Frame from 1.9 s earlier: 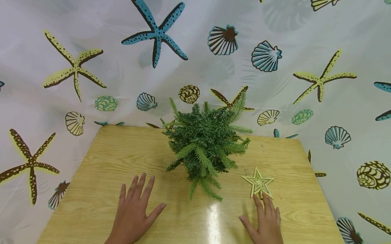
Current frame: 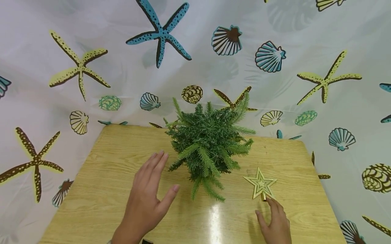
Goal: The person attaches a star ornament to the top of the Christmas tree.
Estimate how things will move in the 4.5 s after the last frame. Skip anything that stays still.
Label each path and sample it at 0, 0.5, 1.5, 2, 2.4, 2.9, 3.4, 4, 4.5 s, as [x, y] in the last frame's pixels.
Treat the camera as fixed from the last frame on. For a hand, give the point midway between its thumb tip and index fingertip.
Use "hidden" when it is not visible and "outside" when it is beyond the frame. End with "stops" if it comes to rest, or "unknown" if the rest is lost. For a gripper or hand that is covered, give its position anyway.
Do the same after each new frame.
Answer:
left hand: [165, 166] [171, 160] [183, 144] [190, 137] [196, 134] [202, 131] [205, 133] stops
right hand: [245, 197] [247, 195] [246, 192] [246, 190] [247, 190] [248, 188] stops

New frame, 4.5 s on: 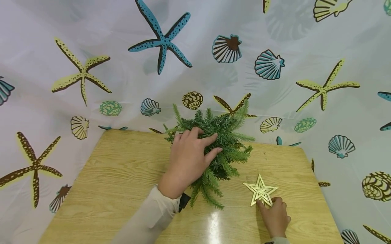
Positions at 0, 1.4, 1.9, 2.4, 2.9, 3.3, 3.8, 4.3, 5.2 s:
gold star tree topper: [261, 191] [259, 196] [262, 193] [271, 177] [275, 170] [283, 160] [288, 151] [287, 144] [277, 130]
right hand: [247, 192] [248, 196] [250, 193] [258, 181] [262, 176] [269, 167] [273, 161] [273, 155] [264, 144]

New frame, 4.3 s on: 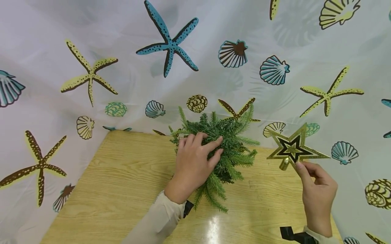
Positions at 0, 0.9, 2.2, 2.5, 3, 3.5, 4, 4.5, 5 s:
gold star tree topper: [291, 148] [283, 134] [272, 125] [264, 123] [251, 120] [242, 118] [235, 120] [232, 123] [231, 125]
right hand: [277, 159] [268, 148] [260, 141] [253, 138] [242, 135] [234, 133] [227, 133] [225, 135] [223, 137]

